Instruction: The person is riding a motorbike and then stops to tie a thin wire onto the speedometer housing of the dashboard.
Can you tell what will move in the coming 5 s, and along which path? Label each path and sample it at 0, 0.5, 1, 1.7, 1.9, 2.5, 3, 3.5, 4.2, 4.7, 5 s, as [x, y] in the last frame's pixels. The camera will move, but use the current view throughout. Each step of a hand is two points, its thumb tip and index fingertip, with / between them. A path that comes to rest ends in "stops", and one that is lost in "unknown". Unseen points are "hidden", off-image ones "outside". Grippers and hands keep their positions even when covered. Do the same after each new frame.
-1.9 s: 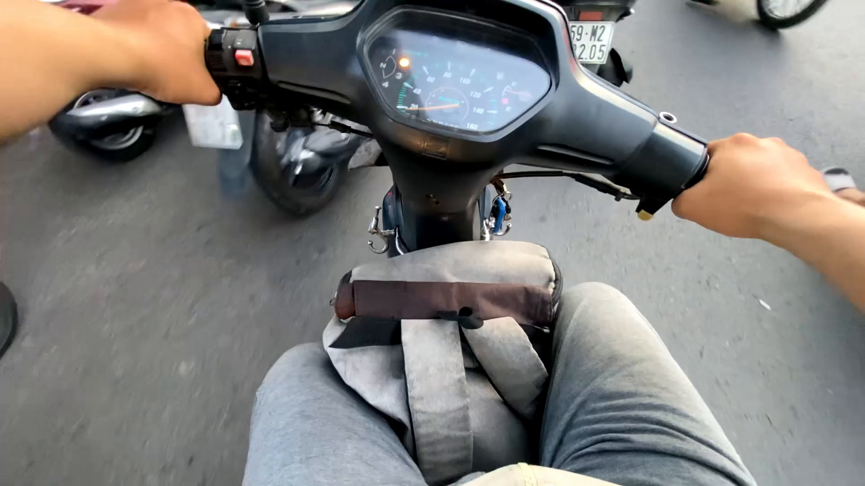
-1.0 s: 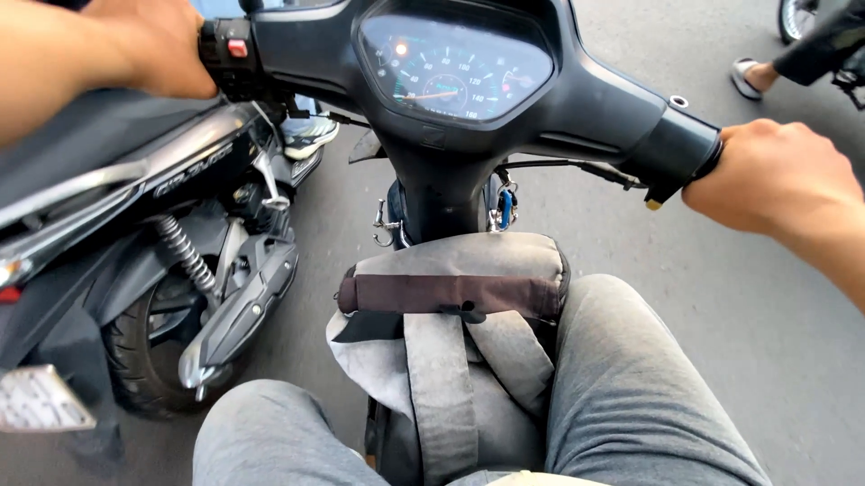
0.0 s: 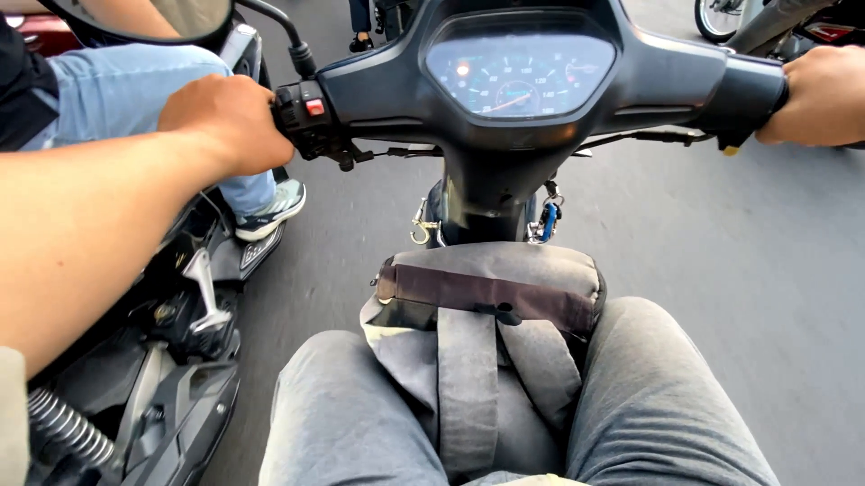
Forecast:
left hand: [271, 148]/[268, 128] [270, 151]/[277, 130] [262, 148]/[268, 119] [263, 148]/[262, 129] [266, 149]/[269, 130] [273, 156]/[268, 135] [278, 156]/[283, 136] [277, 159]/[279, 144] [274, 157]/[271, 140] [264, 146]/[257, 123] [263, 151]/[264, 129]
right hand: [776, 140]/[783, 121] [774, 146]/[764, 126] [770, 152]/[783, 130] [767, 155]/[780, 138] [757, 142]/[775, 132] [761, 146]/[773, 127] [796, 134]/[795, 119] [779, 118]/[775, 89] [771, 134]/[774, 116] [762, 155]/[780, 136] [746, 123]/[765, 114]

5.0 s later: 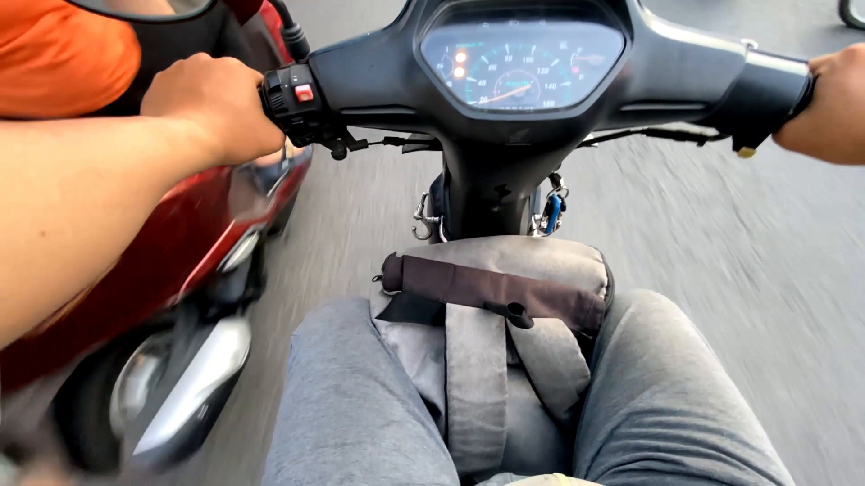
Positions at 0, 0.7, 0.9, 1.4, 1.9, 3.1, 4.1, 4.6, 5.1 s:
left hand: [258, 150]/[258, 126] [272, 148]/[268, 124] [263, 141]/[262, 124] [260, 139]/[265, 126] [262, 143]/[269, 129] [260, 144]/[265, 131] [266, 154]/[263, 136] [265, 146]/[265, 135] [264, 152]/[264, 145]
right hand: [768, 119]/[788, 110] [771, 121]/[789, 101] [782, 121]/[788, 104] [768, 115]/[777, 89] [776, 121]/[792, 93] [791, 146]/[820, 121] [779, 148]/[796, 121] [794, 154]/[794, 132] [794, 142]/[805, 117]

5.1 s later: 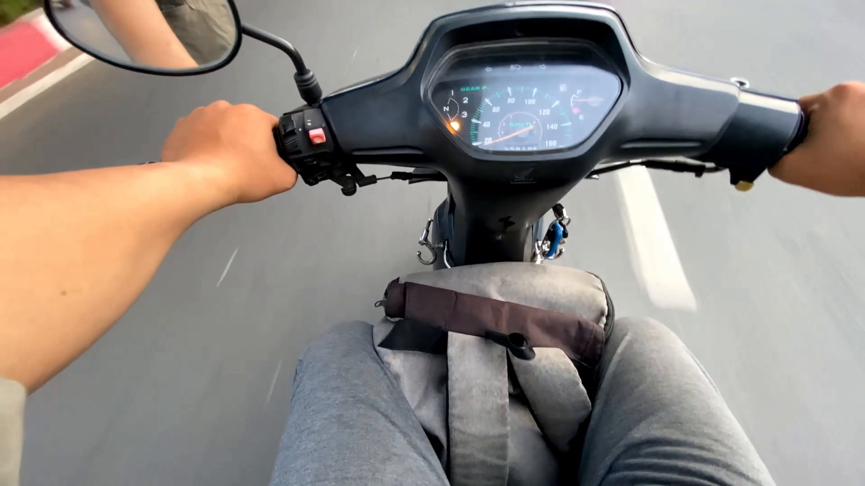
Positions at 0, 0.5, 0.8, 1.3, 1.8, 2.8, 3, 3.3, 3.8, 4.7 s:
black motorbike: [516, 181] [512, 181] [505, 185] [497, 191] [499, 195] [498, 198] [496, 200] [496, 198] [494, 198] [501, 210]
left hand: [269, 176]/[270, 169] [274, 171]/[279, 159] [268, 178]/[275, 164] [259, 176]/[268, 160] [277, 182]/[262, 173] [263, 179]/[254, 173] [264, 177]/[260, 169] [266, 178]/[254, 172] [271, 179]/[262, 167] [226, 119]/[154, 78]
right hand: [783, 163]/[791, 140] [779, 164]/[790, 146] [776, 171]/[788, 156] [773, 181]/[778, 167] [767, 188]/[763, 170] [769, 199]/[736, 165] [764, 195]/[748, 160] [771, 188]/[767, 172] [766, 191]/[762, 168] [770, 198]/[766, 172]

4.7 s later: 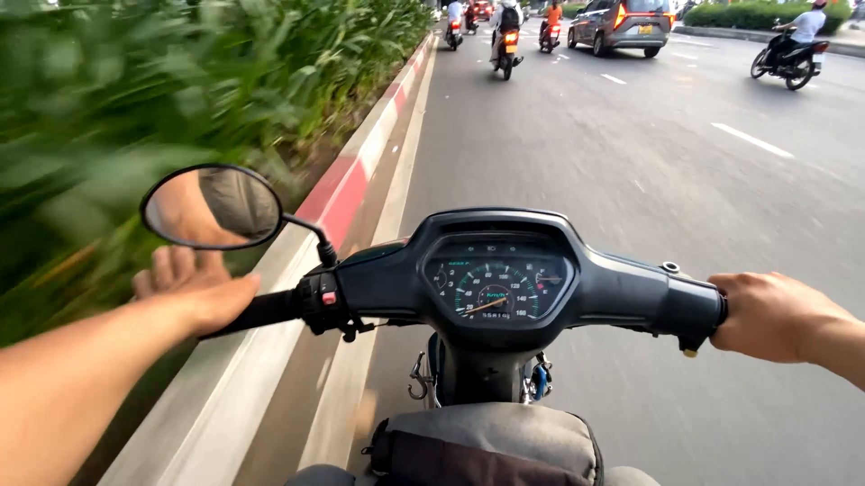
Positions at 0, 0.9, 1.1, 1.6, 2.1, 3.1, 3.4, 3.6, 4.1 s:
left hand: [259, 264]/[209, 233] [300, 155]/[280, 137] [307, 182]/[254, 109] [316, 187]/[267, 78] [308, 177]/[285, 137] [281, 325]/[285, 279] [300, 331]/[293, 317] [300, 327]/[290, 316] [294, 324]/[287, 309]
right hand: [725, 341]/[719, 316] [720, 333]/[720, 316] [705, 337]/[714, 316] [718, 331]/[710, 319] [723, 328]/[715, 320] [718, 335]/[711, 307] [709, 339]/[705, 311] [710, 340]/[706, 309] [710, 347]/[699, 316]

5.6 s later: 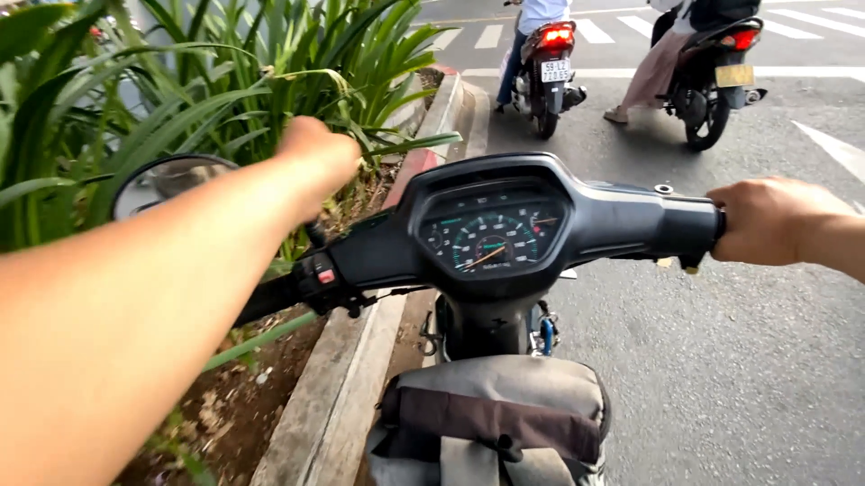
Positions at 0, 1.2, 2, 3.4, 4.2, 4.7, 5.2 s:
black motorbike: [495, 290] [460, 282] stops
left hand: [363, 169]/[361, 157] [324, 206]/[317, 207] [340, 195]/[349, 192] [298, 157]/[310, 151] [335, 171]/[341, 169] [338, 179]/[348, 180] [336, 171]/[349, 181]
right hand: [721, 253]/[711, 226] [526, 162]/[500, 128] [481, 179]/[463, 156] stops

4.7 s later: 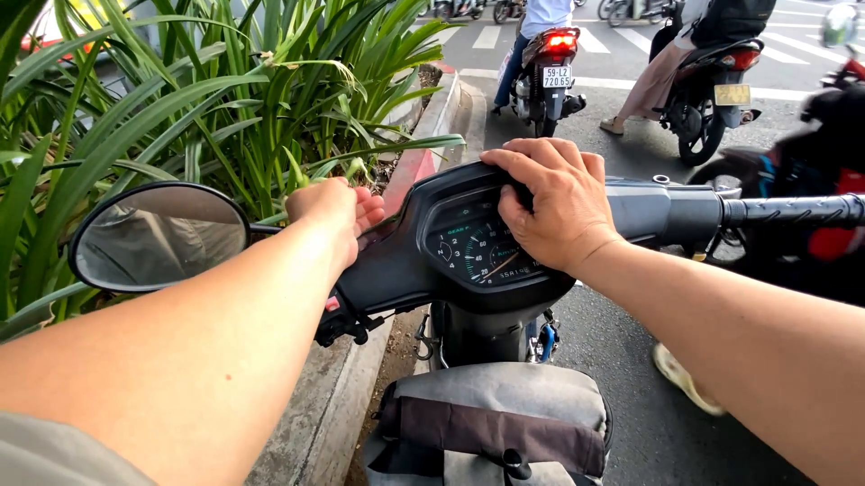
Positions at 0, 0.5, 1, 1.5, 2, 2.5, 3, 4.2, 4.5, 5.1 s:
left hand: [339, 183]/[350, 184] [339, 175]/[353, 186] [355, 179]/[357, 194] [342, 196]/[332, 182] [339, 201]/[311, 181] [358, 203]/[336, 198] [353, 227]/[327, 215] [331, 202]/[320, 187] [323, 181]/[325, 186] [379, 174]/[368, 175]

